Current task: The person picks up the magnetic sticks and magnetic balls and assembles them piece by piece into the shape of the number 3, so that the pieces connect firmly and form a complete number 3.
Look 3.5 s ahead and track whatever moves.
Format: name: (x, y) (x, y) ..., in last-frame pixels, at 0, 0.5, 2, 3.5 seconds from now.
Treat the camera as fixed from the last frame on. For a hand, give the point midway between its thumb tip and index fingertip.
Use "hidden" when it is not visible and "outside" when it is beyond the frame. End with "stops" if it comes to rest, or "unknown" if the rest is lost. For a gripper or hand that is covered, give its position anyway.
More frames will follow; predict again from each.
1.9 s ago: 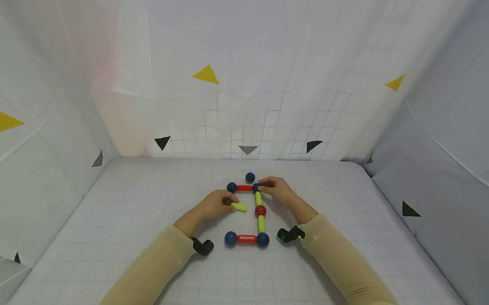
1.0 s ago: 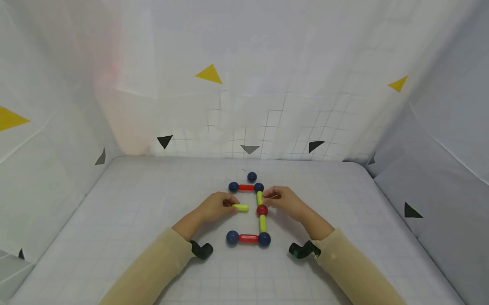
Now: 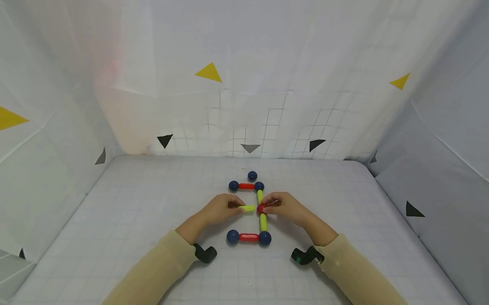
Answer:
left hand: (250, 209) (251, 209) (250, 203) (258, 171)

